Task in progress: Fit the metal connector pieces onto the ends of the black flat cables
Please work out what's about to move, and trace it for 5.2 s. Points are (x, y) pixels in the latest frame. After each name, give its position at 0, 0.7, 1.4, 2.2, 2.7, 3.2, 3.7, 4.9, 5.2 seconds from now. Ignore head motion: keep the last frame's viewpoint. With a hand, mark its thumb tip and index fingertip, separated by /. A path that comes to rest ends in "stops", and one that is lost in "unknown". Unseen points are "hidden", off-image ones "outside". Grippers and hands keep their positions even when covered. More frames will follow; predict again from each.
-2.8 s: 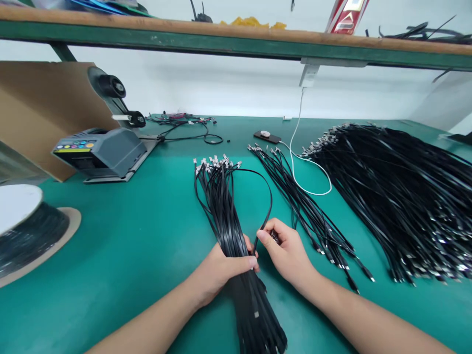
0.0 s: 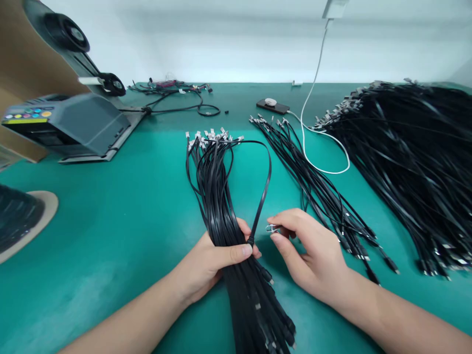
bundle of black flat cables: (228, 236) (230, 238) (230, 236) (232, 237) (233, 238) (233, 237) (234, 238) (208, 220) (209, 219)
small metal nail clipper: (277, 230) (271, 232) (260, 237) (260, 240) (260, 242) (260, 241) (260, 240) (408, 153) outside
single black flat cable: (270, 167) (271, 169) (261, 170) (264, 170) (265, 169) (264, 169) (264, 168) (314, 140) (347, 125)
left hand: (256, 249)/(248, 234) (261, 254)/(254, 235) (260, 251)/(251, 233) (262, 251)/(256, 216) (264, 252)/(258, 217) (263, 252)/(259, 217) (264, 254)/(260, 219) (229, 216)/(230, 218) (230, 216)/(231, 221)
right hand: (276, 235)/(268, 226) (269, 234)/(260, 230) (264, 244)/(256, 234) (262, 247)/(258, 243) (266, 247)/(258, 241) (266, 246)/(258, 239) (267, 245)/(259, 238) (417, 148)/(386, 154) outside

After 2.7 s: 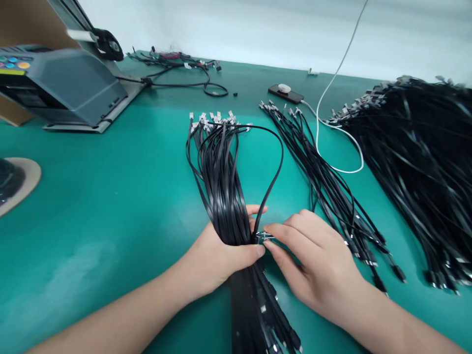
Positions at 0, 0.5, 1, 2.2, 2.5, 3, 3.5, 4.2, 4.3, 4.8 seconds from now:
bundle of black flat cables: (235, 230) (235, 229) (236, 230) (209, 207) (210, 207) (212, 209) (214, 207) (222, 219) (222, 218) (216, 216)
small metal nail clipper: (266, 237) (265, 236) (265, 236) (456, 153) outside (325, 218) (298, 199) (264, 268) (264, 267) (364, 251)
single black flat cable: (282, 155) (281, 155) (280, 154) (340, 128) (400, 107) (381, 133) (381, 133) hidden hidden hidden
single black flat cable: hidden hidden hidden hidden hidden hidden hidden (240, 216) (241, 217) (328, 172)
left hand: (269, 248)/(265, 210) (268, 248)/(266, 210) (268, 251)/(267, 212) (233, 205)/(233, 208) (235, 206)/(235, 212) (238, 210)/(237, 213) (240, 209)/(239, 213) (247, 228)/(244, 212) (247, 230)/(243, 215) (248, 225)/(238, 218)
right hand: (272, 243)/(263, 236) (272, 242)/(263, 234) (274, 241)/(265, 233) (471, 148)/(424, 152) outside (326, 222)/(315, 220) (295, 197)/(294, 206) (267, 273)/(261, 277) (265, 271)/(263, 276) (364, 262)/(339, 248)

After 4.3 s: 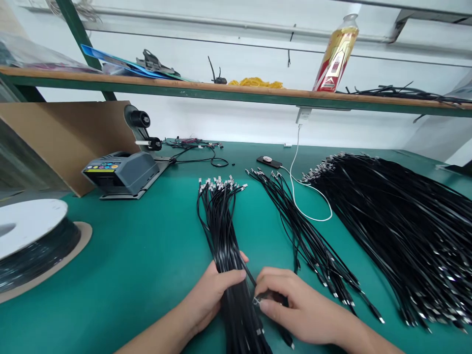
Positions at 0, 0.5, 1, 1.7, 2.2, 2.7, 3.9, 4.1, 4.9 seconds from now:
bundle of black flat cables: (229, 263) (225, 260) (208, 257) (203, 262) (206, 257) (217, 263) (228, 263) stops
small metal nail clipper: (260, 300) (302, 268) (256, 246) hidden (235, 243) (256, 236) (257, 303) (256, 306) (256, 301)
single black flat cable: (242, 261) (281, 226) (226, 232) (199, 199) (230, 229) (248, 229) (238, 237) stops
left hand: (247, 271)/(244, 260) (247, 266)/(240, 262) (220, 235)/(215, 259) (202, 232)/(206, 247) (222, 242)/(220, 255) (245, 269)/(236, 264) (252, 274)/(248, 267) (250, 274)/(245, 266) (250, 269)/(247, 266)
right hand: (260, 302)/(259, 309) (304, 276)/(290, 268) (259, 242)/(258, 256) unknown

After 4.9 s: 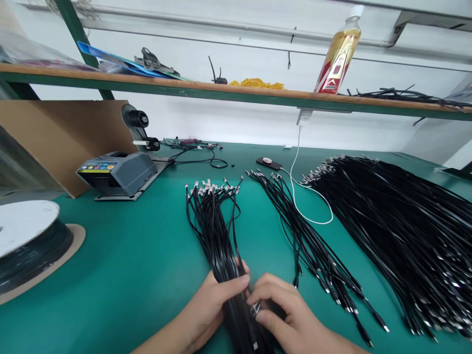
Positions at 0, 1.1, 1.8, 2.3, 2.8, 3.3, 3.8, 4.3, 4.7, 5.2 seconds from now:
bundle of black flat cables: (225, 265) (232, 273) (231, 272) (231, 273) stops
small metal nail clipper: (257, 309) (265, 291) (264, 294) (272, 275) (279, 300) (273, 283) (263, 296) stops
left hand: (250, 275)/(247, 272) (255, 278)/(251, 280) (256, 278)/(252, 279) (256, 279)/(253, 280) (255, 279)/(253, 274) (258, 277)/(251, 280) (259, 281)/(250, 281) stops
right hand: (258, 311)/(250, 308) (269, 296)/(260, 287) (268, 296)/(257, 289) (273, 279)/(267, 275) (257, 306)/(265, 309) (271, 283)/(267, 292) (266, 300)/(255, 295) (264, 297)/(253, 298) (265, 295)/(256, 303) (262, 294)/(256, 303)

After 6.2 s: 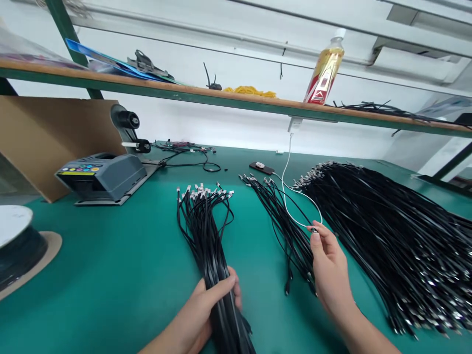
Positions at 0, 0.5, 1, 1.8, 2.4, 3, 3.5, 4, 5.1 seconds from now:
bundle of black flat cables: (215, 268) (220, 274) (226, 280) (214, 275) (218, 277) (220, 279) (226, 285) stops
small metal nail clipper: (315, 231) (255, 326) (244, 338) (277, 271) (254, 324) (258, 286) (254, 284) (263, 278) (253, 293)
single black flat cable: (301, 210) (313, 230) stops
single black flat cable: hidden hidden (233, 275) (264, 230) (238, 251) (263, 228) (257, 228) (242, 239) (259, 238)
left hand: (237, 272)/(236, 279) (228, 267)/(240, 274) (227, 259)/(247, 266) (233, 272)/(232, 274) (241, 276)/(238, 278) (247, 284)/(241, 285) (254, 298)/(250, 305) (255, 297)/(253, 305) (260, 314)/(244, 308)
right hand: (312, 233)/(307, 230) (257, 333)/(245, 334) (245, 338)/(236, 347) (281, 271)/(269, 275) (254, 327)/(243, 332) (256, 288)/(246, 289) (256, 285)/(244, 283) (261, 280)/(253, 273) (257, 297)/(251, 291)

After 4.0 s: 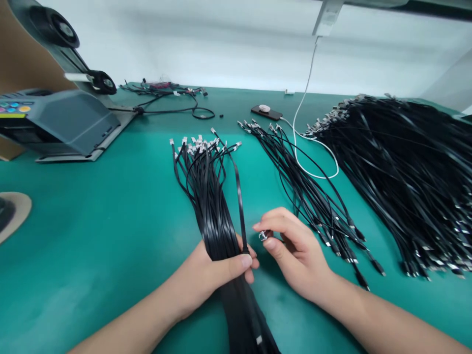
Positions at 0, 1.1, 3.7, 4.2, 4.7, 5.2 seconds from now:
bundle of black flat cables: (222, 243) (223, 243) (174, 216) (207, 226) (217, 241) (207, 240)
small metal nail clipper: (265, 235) (254, 250) hidden (291, 211) (270, 272) (281, 289)
single black flat cable: (240, 192) (263, 189) (271, 161) stops
left hand: (256, 255)/(254, 259) (261, 271)/(243, 263) (197, 197)/(194, 216) (228, 237)/(232, 231) (239, 257)/(244, 245) (233, 228)/(233, 231)
right hand: (263, 237)/(252, 231) (258, 253)/(250, 249) unknown

